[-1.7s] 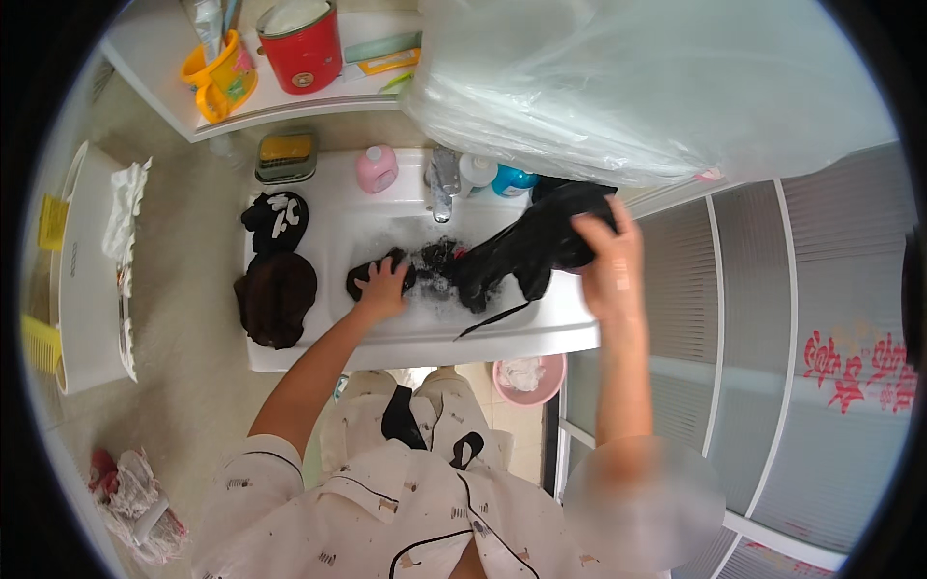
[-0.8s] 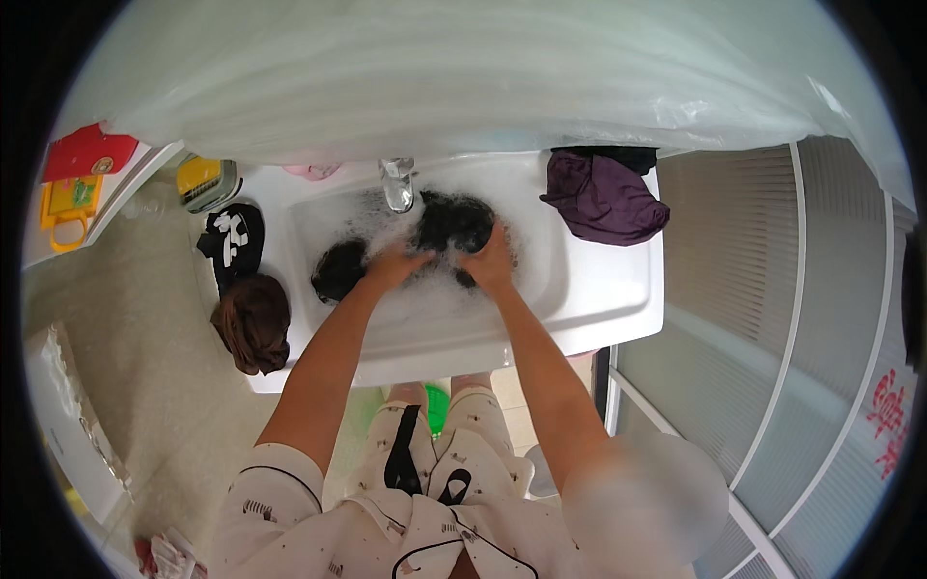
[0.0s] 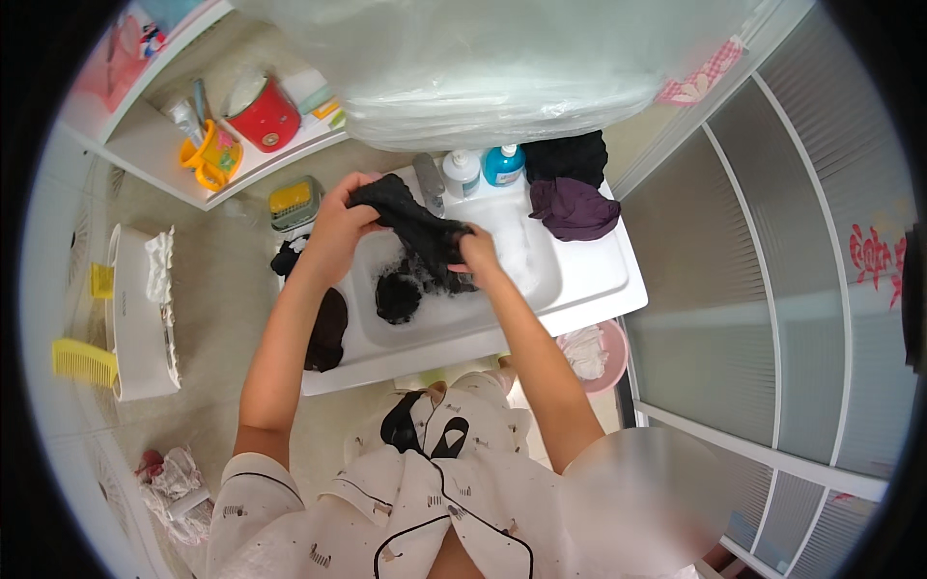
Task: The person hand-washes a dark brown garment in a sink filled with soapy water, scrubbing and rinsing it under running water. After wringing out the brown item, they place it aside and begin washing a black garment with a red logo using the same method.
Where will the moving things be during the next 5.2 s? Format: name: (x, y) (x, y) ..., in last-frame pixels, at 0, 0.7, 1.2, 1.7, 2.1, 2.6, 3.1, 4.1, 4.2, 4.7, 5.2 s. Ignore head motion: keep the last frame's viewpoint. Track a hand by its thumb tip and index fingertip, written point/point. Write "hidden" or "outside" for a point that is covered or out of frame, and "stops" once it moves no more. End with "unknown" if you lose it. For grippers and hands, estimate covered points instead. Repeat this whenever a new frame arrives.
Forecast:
black garment with red logo: (420, 239) (418, 277) (419, 267) (436, 261) (437, 244) (427, 217) (430, 229) (466, 246) (466, 242) (444, 266) (418, 278)
left hand: (376, 212)/(378, 195) (391, 252)/(386, 245) (397, 259)/(396, 247) (380, 265)/(359, 245) (346, 231)/(353, 217) (336, 194)/(334, 187) (350, 196)/(352, 196) (372, 246)/(373, 229) (369, 240)/(372, 219) (409, 291)/(421, 254) (426, 297)/(433, 284)
right hand: (453, 236)/(450, 228) (499, 272)/(507, 278) (454, 265)/(463, 264) (537, 218)/(541, 207) (521, 205)/(512, 179) (516, 146)/(538, 150) (528, 171)/(552, 173) (577, 176)/(587, 171) (578, 183)/(581, 158) (477, 278)/(475, 244) (463, 305)/(461, 288)

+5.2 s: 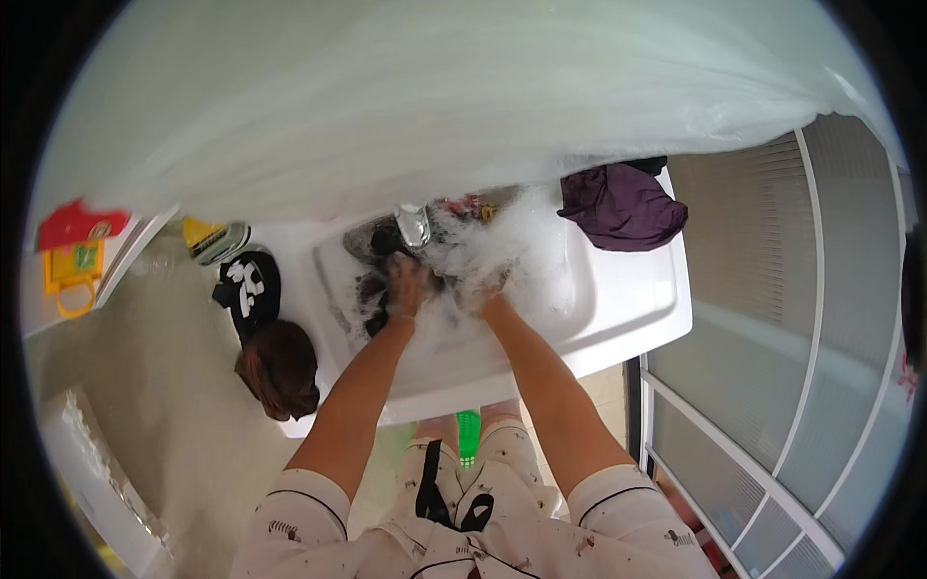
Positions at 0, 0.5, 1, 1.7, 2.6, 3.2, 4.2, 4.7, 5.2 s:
black garment with red logo: (406, 268) (419, 309) (413, 327) (459, 256) (446, 274) (431, 264) (449, 284) (304, 301) (424, 284)
left hand: (417, 291)/(425, 273) (303, 299)/(332, 272) (197, 281)/(206, 224) (443, 285)/(446, 255) (433, 294)/(451, 289) (409, 284)/(427, 303) (420, 346)/(411, 308) (325, 289)/(313, 238) (388, 293)/(377, 252)
right hand: (462, 300)/(459, 278) (563, 278)/(523, 250) (739, 212)/(729, 144) (473, 267)/(477, 263) (453, 298)/(469, 294) (452, 304)/(464, 282) (431, 297)/(438, 277) (310, 558)/(294, 490) (475, 293)/(462, 237)

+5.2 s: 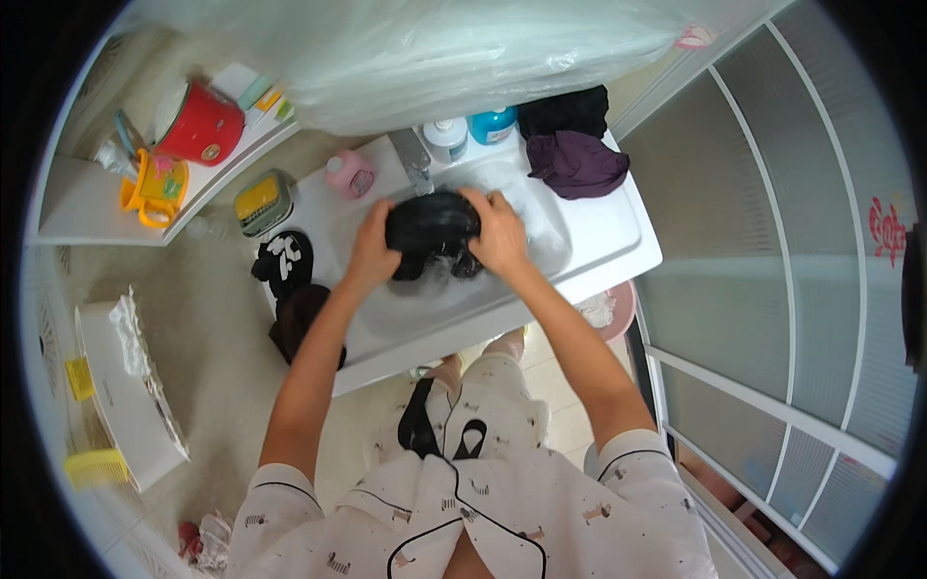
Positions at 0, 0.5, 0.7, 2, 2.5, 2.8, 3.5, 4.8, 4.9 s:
black garment with red logo: (432, 229) (437, 253) (438, 243) (447, 230) (446, 253) (446, 239) (438, 179) (447, 243) (447, 237)
left hand: (403, 240)/(394, 206) (442, 280)/(435, 233) (434, 283)/(424, 240) (443, 239)/(419, 198) (439, 269)/(424, 229) (443, 258)/(415, 214) (444, 252)/(436, 169) (452, 263)/(433, 229) (450, 262)/(433, 228)
right hand: (472, 236)/(458, 188) (476, 257)/(464, 222) (457, 244)/(457, 233) (461, 253)/(459, 207) (470, 248)/(472, 229) (459, 229)/(452, 212) (328, 150)/(339, 78) (465, 209)/(444, 195) (463, 205)/(440, 188)

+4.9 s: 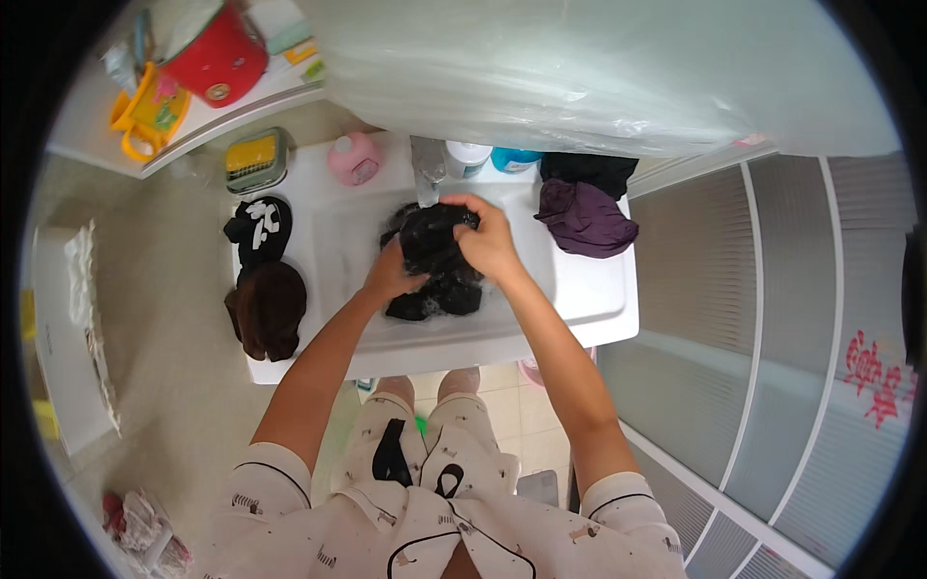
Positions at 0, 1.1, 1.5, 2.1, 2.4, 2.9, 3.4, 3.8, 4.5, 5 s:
black garment with red logo: (435, 253) (443, 259) (431, 277) (457, 252) (435, 224) (469, 241) (423, 282) (435, 253) (438, 164) (489, 276)
left hand: (428, 278)/(420, 237) (411, 283)/(425, 235) (427, 291)/(415, 255) (447, 306)/(430, 224) (460, 259)/(443, 203) (414, 248)/(422, 219) (417, 304)/(425, 269) (425, 300)/(423, 265) (462, 256)/(443, 208) (485, 233)/(480, 194)
right hand: (463, 228)/(445, 204) (480, 275)/(492, 232) (445, 261)/(462, 244) (469, 242)/(472, 230) (403, 201)/(413, 165) (525, 239)/(539, 208) (449, 270)/(467, 245) (459, 268)/(461, 252) unknown

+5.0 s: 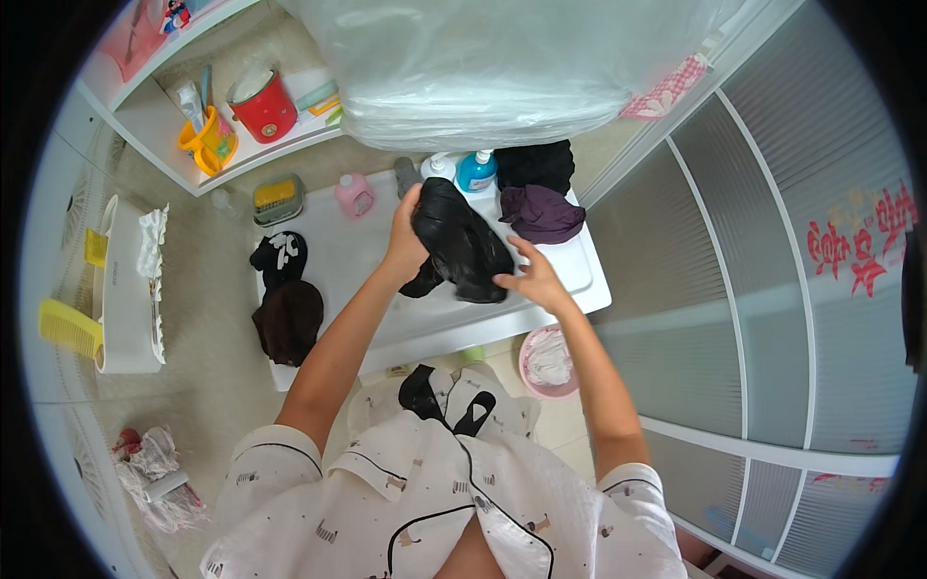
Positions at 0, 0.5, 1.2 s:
black garment with red logo: (458, 246) (429, 252) (435, 283)
left hand: (449, 214)/(442, 190) (421, 249)/(409, 218) (400, 282)/(416, 264)
right hand: (499, 276)/(514, 228) (445, 250)/(438, 217) (461, 310)/(449, 291)

